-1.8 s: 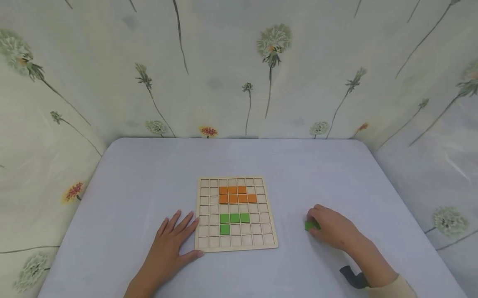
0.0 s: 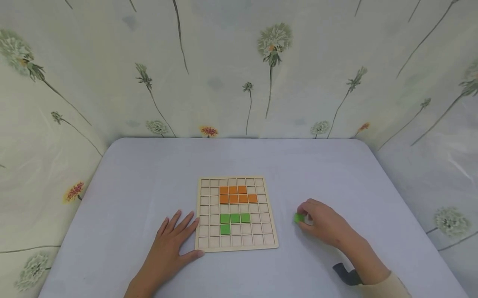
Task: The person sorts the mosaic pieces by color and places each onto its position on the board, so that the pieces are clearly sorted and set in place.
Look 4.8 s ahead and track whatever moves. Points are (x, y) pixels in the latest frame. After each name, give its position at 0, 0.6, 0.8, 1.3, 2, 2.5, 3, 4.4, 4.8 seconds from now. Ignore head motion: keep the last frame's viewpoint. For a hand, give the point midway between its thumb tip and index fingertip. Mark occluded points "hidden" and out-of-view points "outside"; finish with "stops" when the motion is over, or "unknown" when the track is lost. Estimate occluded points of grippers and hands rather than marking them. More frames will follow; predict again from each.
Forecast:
green square tile: (299, 218) (291, 217) (287, 217) (280, 219) (266, 225) (252, 228) (245, 227) (234, 231) (234, 230)
right hand: (305, 217) (296, 215) (293, 216) (286, 218) (272, 224) (261, 227) (254, 224) (247, 228) (261, 226)

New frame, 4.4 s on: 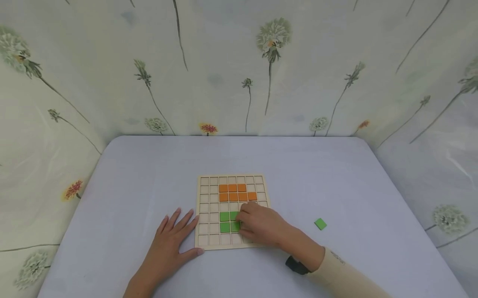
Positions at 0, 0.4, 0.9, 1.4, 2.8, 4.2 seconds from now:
green square tile: (320, 223) (320, 223) (320, 223) hidden (318, 221) (292, 215)
right hand: (248, 224) (262, 222) (283, 219) (301, 218) (328, 223) (303, 214)

